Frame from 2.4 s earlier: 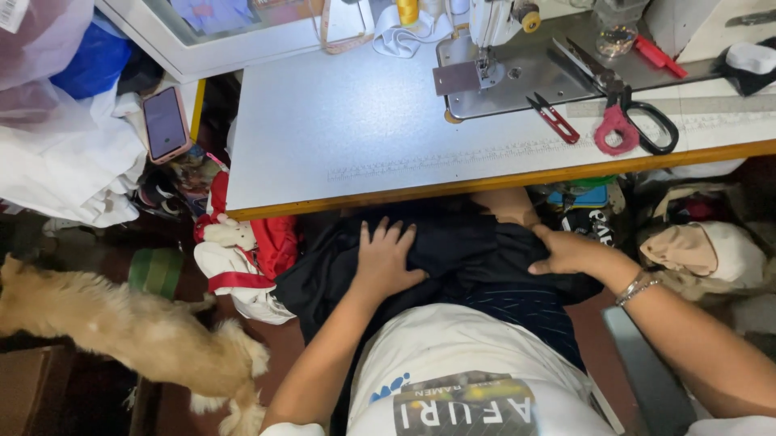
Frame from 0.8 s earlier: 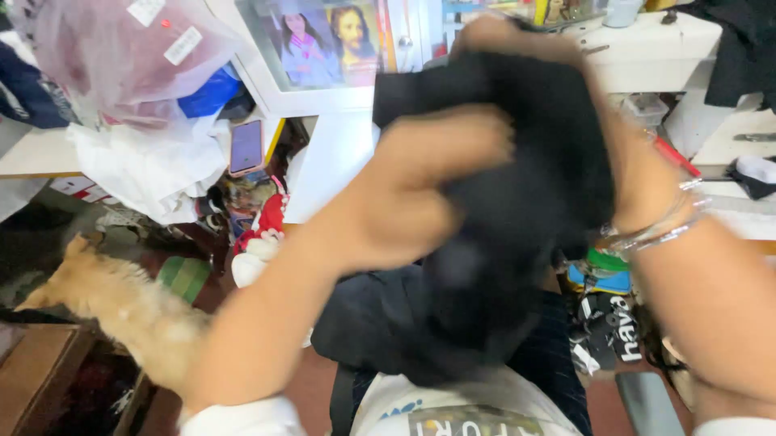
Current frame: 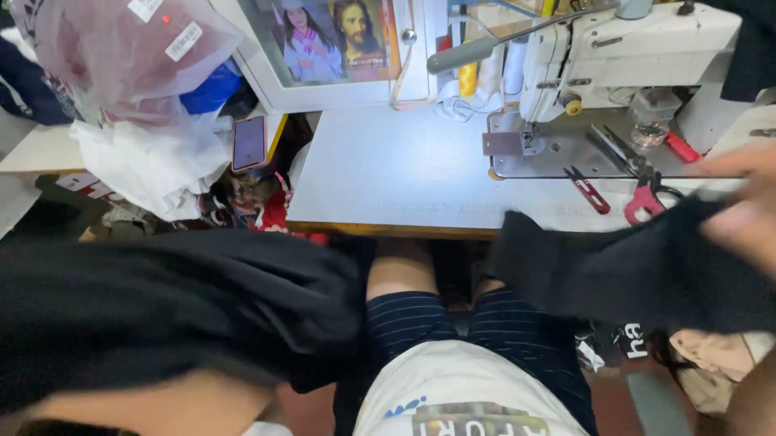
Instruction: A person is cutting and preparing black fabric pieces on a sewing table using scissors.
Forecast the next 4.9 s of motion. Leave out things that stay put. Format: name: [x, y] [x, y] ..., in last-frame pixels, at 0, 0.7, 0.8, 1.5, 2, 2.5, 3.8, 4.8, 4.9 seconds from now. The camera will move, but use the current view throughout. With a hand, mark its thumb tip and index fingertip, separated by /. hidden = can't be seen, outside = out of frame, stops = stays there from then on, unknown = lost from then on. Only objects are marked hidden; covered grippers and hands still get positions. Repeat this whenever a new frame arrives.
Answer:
large black fabric garment: [182, 309] [326, 223] [351, 237] [438, 274] [425, 274] [410, 287] [445, 262] [430, 267] [427, 264]
left hand: [309, 248]/[314, 236] [259, 79]/[252, 70] [257, 51]/[246, 42] [358, 173]/[338, 161] [366, 265]/[366, 230] [330, 169]/[333, 155] [341, 255]/[342, 241] [314, 244]/[316, 224] [298, 234]/[302, 225]

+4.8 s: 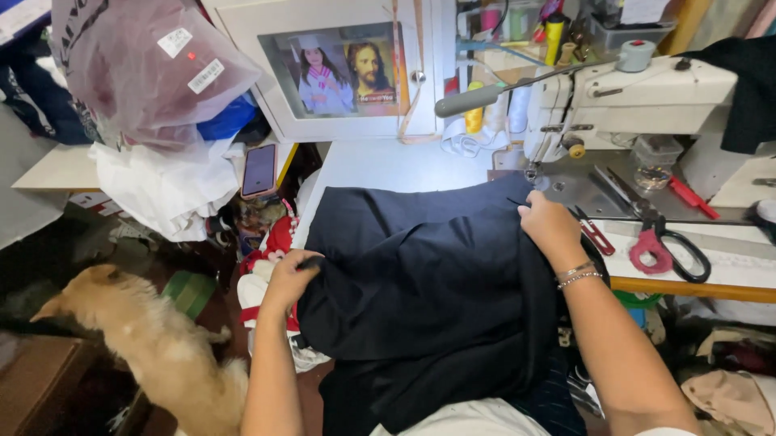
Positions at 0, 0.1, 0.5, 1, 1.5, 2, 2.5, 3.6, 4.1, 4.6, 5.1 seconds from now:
large black fabric garment: [430, 297] [428, 294] [426, 295] [427, 290] [423, 274] [431, 272] [433, 272] [466, 276] [447, 299] [440, 290] [445, 289]
left hand: [317, 269]/[321, 249] [302, 259]/[306, 250] [304, 239]/[293, 237] [329, 220]/[331, 214] [315, 202]/[307, 201] [314, 204]/[306, 207] [383, 197]/[378, 187] [460, 186]/[457, 182] [311, 316]/[306, 294] [313, 276]/[310, 273] [315, 269]/[316, 272]
right hand: [521, 207]/[529, 203] [528, 204]/[534, 205] [543, 201]/[550, 196] [536, 215]/[544, 202] [530, 191]/[535, 193] [540, 197]/[540, 198] [546, 242]/[543, 227] [531, 209]/[536, 204] [545, 211]/[555, 210] [526, 212]/[532, 203] [553, 198]/[553, 195]

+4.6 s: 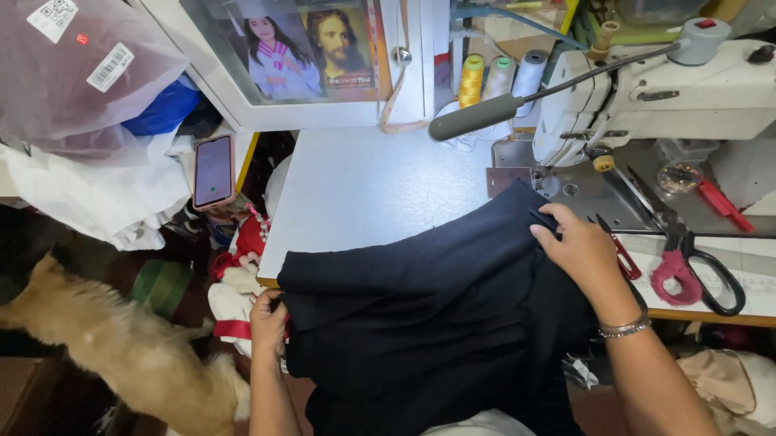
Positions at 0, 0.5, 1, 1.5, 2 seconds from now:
large black fabric garment: [436, 317] [443, 326] [435, 325] [444, 339] [457, 353]
left hand: [289, 297]/[285, 294] [289, 301]/[291, 303] [298, 331]/[299, 296] [299, 338]/[318, 302] [266, 317]/[273, 306]
right hand: [538, 230]/[544, 214] [572, 215]/[571, 209] [551, 222]/[559, 209] [551, 225]/[550, 221] [623, 216]/[620, 205]

